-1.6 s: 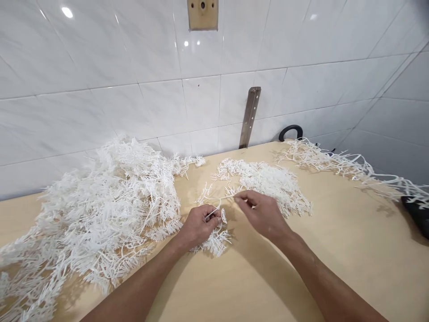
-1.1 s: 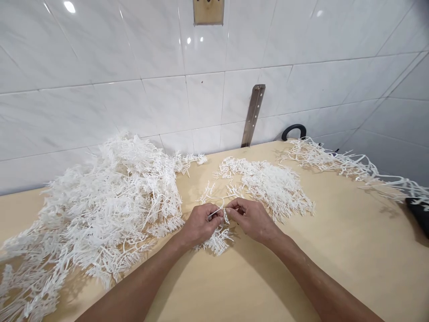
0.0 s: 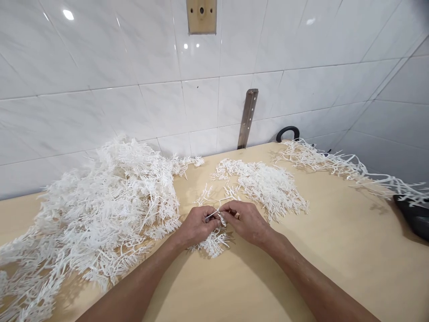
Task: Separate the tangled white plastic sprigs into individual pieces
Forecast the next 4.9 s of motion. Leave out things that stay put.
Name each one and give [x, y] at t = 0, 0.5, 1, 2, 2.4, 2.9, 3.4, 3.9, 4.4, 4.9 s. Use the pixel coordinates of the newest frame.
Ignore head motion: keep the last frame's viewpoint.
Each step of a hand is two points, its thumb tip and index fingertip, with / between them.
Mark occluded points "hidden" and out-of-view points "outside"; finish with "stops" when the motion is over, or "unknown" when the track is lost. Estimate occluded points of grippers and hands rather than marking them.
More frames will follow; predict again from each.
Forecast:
right hand: [225, 212]/[219, 216] [224, 213]/[220, 219] [228, 210]/[225, 217] [253, 187]/[250, 188] [224, 212]/[220, 218] [225, 215]/[225, 221] [226, 218]/[231, 227] [225, 220]/[228, 226] [224, 212]/[223, 218] [262, 188]/[263, 190]

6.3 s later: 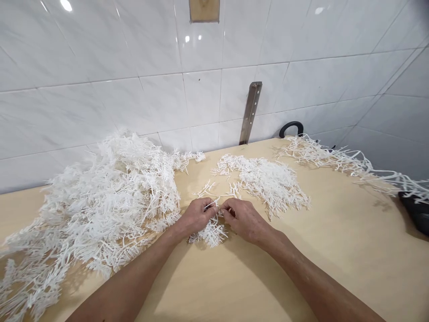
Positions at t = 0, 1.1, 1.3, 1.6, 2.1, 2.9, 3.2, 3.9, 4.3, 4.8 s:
right hand: [226, 210]/[222, 215] [269, 183]/[271, 177] [246, 187]/[243, 188] [221, 206]/[218, 209] [225, 209]/[226, 216] [224, 211]/[226, 217] [226, 213]/[227, 217] [223, 207]/[225, 214] stops

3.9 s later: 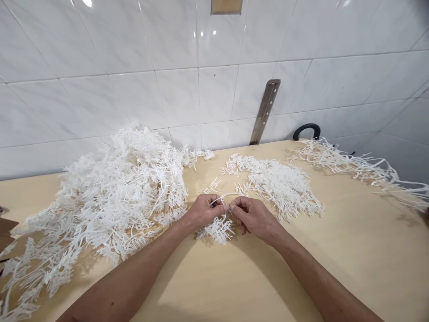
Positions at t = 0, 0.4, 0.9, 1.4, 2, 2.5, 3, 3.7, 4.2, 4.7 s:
tangled white plastic sprig: [219, 225] [218, 227] [220, 224] [218, 220] stops
left hand: [234, 208]/[224, 211] [232, 210]/[224, 213] [226, 202]/[222, 208] [229, 198]/[221, 205] [225, 193]/[221, 203] [227, 195]/[221, 207] [228, 195]/[223, 207] [225, 193]/[219, 205] [220, 194]/[225, 194] [222, 195]/[223, 194]
right hand: [231, 206]/[233, 214] [230, 207]/[230, 213] [229, 205]/[230, 213] [244, 198]/[244, 202] [232, 201]/[231, 200] [230, 203]/[228, 202] [231, 201]/[231, 207] [263, 185]/[263, 188] [247, 191]/[245, 194] [232, 205]/[234, 210]

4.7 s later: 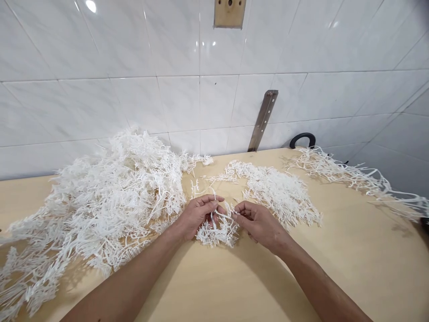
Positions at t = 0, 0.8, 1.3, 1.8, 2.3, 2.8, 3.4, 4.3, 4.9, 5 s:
tangled white plastic sprig: [219, 228] [229, 235] [230, 241] [226, 239] [225, 231] [229, 236] [224, 236] [219, 225] [221, 221] [220, 218]
left hand: [222, 203]/[223, 201] [224, 212]/[228, 214] [230, 217]/[234, 221] [228, 213]/[230, 219] [226, 208]/[216, 222] [231, 213]/[218, 225] [226, 206]/[224, 212] [215, 198]/[210, 208] stops
right hand: [232, 214]/[234, 218] [232, 212]/[235, 217] [231, 210]/[234, 216] [230, 215]/[221, 211] [234, 206]/[232, 204] [233, 206]/[233, 214] [227, 213]/[228, 218] [253, 201]/[246, 194] [247, 202]/[241, 197] [236, 213]/[230, 199]

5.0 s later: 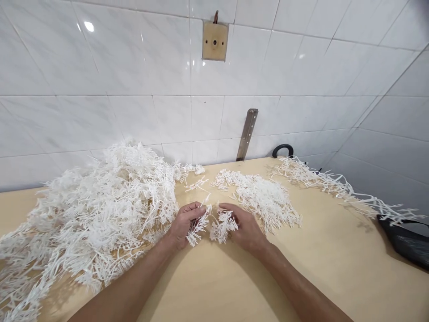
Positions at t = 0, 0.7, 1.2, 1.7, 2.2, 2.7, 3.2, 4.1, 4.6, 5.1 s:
tangled white plastic sprig: [212, 224] [211, 227] [211, 230] [218, 234] [220, 236] [219, 237] stops
left hand: [207, 207]/[203, 215] [201, 204]/[197, 210] [210, 208]/[206, 217] [220, 218]/[218, 225] [220, 220]/[217, 228] [218, 222]/[215, 230] [217, 220]/[213, 228] [218, 217]/[213, 224] [219, 218]/[218, 221] [219, 218]/[215, 225]
right hand: [227, 219]/[221, 206] [245, 207]/[236, 194] [230, 216]/[219, 214] [231, 219]/[225, 220] [222, 217]/[219, 220] [223, 218]/[220, 222] [224, 218]/[221, 221] [247, 199]/[247, 200] [223, 214]/[219, 218] [223, 216]/[220, 220]

